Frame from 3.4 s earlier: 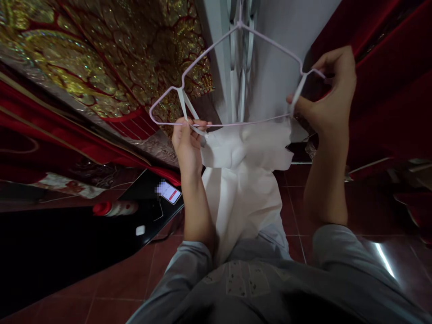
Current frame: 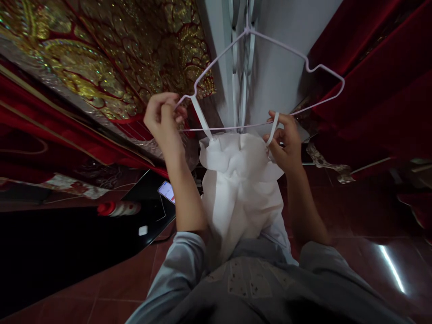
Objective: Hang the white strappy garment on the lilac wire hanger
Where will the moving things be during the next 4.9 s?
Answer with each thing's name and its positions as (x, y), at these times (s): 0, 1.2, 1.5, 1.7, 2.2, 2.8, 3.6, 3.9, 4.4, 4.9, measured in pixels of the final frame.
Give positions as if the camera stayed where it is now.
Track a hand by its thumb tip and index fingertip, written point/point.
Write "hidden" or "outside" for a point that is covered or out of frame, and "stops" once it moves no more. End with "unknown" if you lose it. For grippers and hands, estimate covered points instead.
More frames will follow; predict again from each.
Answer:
lilac wire hanger: (250, 86) (251, 85) (244, 86) (245, 87) (239, 83) (237, 86) (253, 85) (254, 84) (253, 85) (245, 84)
white strappy garment: (240, 187) (240, 186) (241, 183) (240, 184) (243, 183) (243, 182) (241, 184) (239, 186) (241, 186) (244, 178)
left hand: (168, 98)/(178, 101) (186, 127)/(194, 131) (163, 115)/(183, 115) (133, 116)/(139, 102) (195, 116)/(204, 128) (195, 117)/(204, 129) (187, 132)/(183, 125) (196, 119)/(182, 104) (185, 114)/(183, 118) (180, 119)/(189, 128)
right hand: (263, 139)/(267, 115) (247, 143)/(248, 127) (245, 141)/(247, 126) (246, 141)/(247, 126) (282, 130)/(286, 125) (276, 117)/(271, 120) (265, 124)/(278, 101) (268, 127)/(280, 105) (256, 140)/(271, 113) (316, 91)/(330, 82)

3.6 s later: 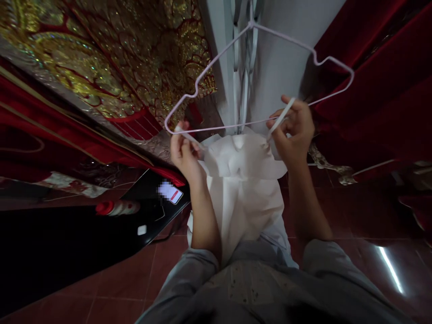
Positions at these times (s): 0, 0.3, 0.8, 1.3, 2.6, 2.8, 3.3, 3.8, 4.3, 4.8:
lilac wire hanger: (255, 83) (256, 82) (255, 83) (246, 81) (238, 85) (236, 84) (238, 84) (238, 84) (244, 82) (258, 82)
left hand: (186, 131)/(182, 124) (195, 118)/(181, 102) (185, 113)/(182, 117) (179, 118)/(189, 127) (188, 117)/(189, 117) (203, 109)/(205, 119) (206, 111)/(208, 124) (202, 113)/(207, 125) (206, 130)/(205, 126) (161, 129)/(147, 115)
right hand: (267, 123)/(280, 100) (270, 127)/(283, 104) (257, 140)/(273, 112) (321, 90)/(335, 81) (246, 143)/(244, 126) (270, 140)/(275, 126) (281, 120)/(275, 123) (295, 95)/(321, 55) (265, 128)/(269, 108) (281, 131)/(290, 105)

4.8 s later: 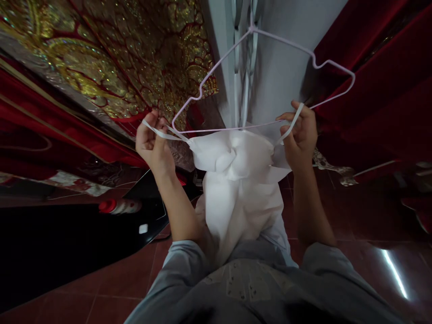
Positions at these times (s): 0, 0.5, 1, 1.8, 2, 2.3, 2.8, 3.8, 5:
lilac wire hanger: (258, 85) (249, 87) (244, 88) (254, 84) (250, 86) (239, 86) (233, 86) (239, 86) (258, 87)
white strappy garment: (239, 187) (239, 189) (239, 184) (246, 184) (243, 186) (238, 183) (239, 185) (249, 180) (241, 185)
left hand: (163, 129)/(150, 115) (201, 104)/(202, 102) (188, 120)/(196, 123) (197, 117)/(207, 124) (207, 129)/(212, 133) (170, 101)/(186, 100) (199, 127)/(203, 123) (211, 124)/(211, 133) (194, 101)/(196, 111)
right hand: (280, 132)/(289, 106) (268, 132)/(278, 112) (260, 135)/(270, 112) (272, 119)/(273, 103) (244, 141)/(244, 131) (240, 143)/(237, 131) (237, 148)/(235, 130) (345, 78)/(358, 49) (290, 116)/(284, 107)

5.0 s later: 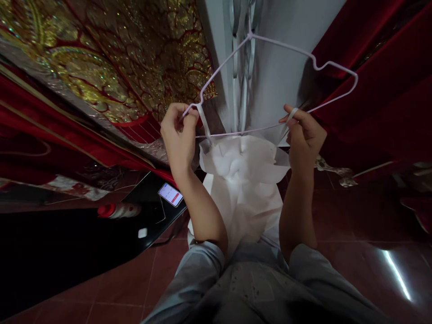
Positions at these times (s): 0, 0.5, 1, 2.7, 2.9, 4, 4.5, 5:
lilac wire hanger: (257, 92) (251, 91) (250, 91) (248, 87) (250, 87) (271, 80) (262, 87) (258, 88)
white strappy garment: (242, 187) (246, 187) (249, 180) (245, 184) (245, 183) (244, 187) (241, 186) (240, 186)
left hand: (194, 106)/(195, 115) (189, 118)/(195, 127) (200, 116)/(191, 129) (201, 123)/(210, 135) (203, 124)/(210, 135) (192, 140)/(196, 133) (212, 117)/(191, 108) (205, 108)/(175, 89)
right hand: (288, 119)/(282, 110) (301, 119)/(307, 108) (301, 105)/(316, 78) (277, 127)/(281, 119) (280, 122)/(281, 130) (275, 122)/(278, 105) (261, 132)/(262, 120) (255, 137)/(257, 123)

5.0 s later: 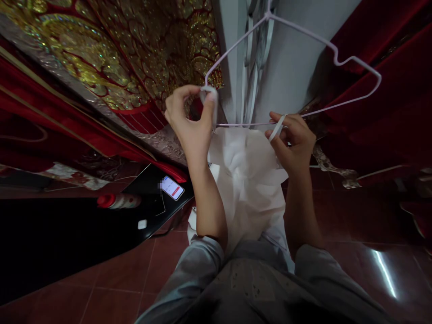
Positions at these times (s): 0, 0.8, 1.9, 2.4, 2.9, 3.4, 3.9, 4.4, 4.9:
lilac wire hanger: (273, 77) (266, 74) (263, 79) (262, 77) (267, 78) (256, 76) (255, 77) (263, 78) (281, 72)
white strappy garment: (246, 184) (255, 175) (248, 184) (242, 183) (241, 183) (250, 184) (251, 180) (249, 187) (245, 184)
left hand: (214, 98)/(182, 75) (207, 110)/(213, 120) (206, 122)/(211, 131) (211, 113)/(214, 133) (136, 121)/(140, 105) (205, 110)/(214, 124) (205, 112)/(210, 126) (207, 121)/(214, 124) (206, 112)/(180, 102)
right hand: (265, 132)/(268, 117) (317, 75)/(320, 56) (247, 140)/(246, 124) (251, 139)/(251, 125) (253, 142)/(251, 125) (299, 126)/(301, 116) (329, 84)/(360, 32) (274, 124)/(281, 104) (284, 122)/(297, 99)

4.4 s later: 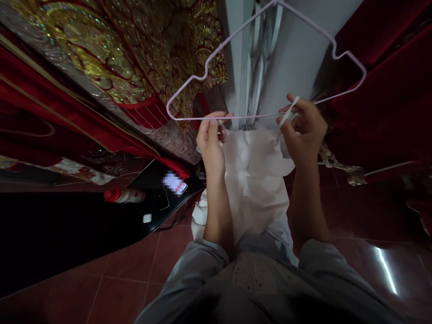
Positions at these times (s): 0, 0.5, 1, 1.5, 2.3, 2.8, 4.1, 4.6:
lilac wire hanger: (271, 68) (290, 62) (285, 66) (280, 64) (276, 66) (274, 69) (256, 67) (263, 69)
white strappy garment: (254, 182) (250, 178) (249, 179) (252, 177) (251, 178) (248, 177) (259, 171) (255, 180)
left hand: (212, 115)/(219, 118) (211, 105)/(184, 94) (210, 97)/(188, 85) (197, 108)/(192, 110) (208, 110)/(195, 112) (207, 104)/(210, 108) (213, 106)/(218, 109) (219, 114)/(219, 112)
right hand: (280, 117)/(289, 97) (291, 115)/(306, 91) (277, 124)/(293, 101) (346, 105)/(364, 86) (263, 130)/(266, 112) (255, 135)/(258, 116) (340, 78)/(332, 57) (269, 124)/(280, 101)

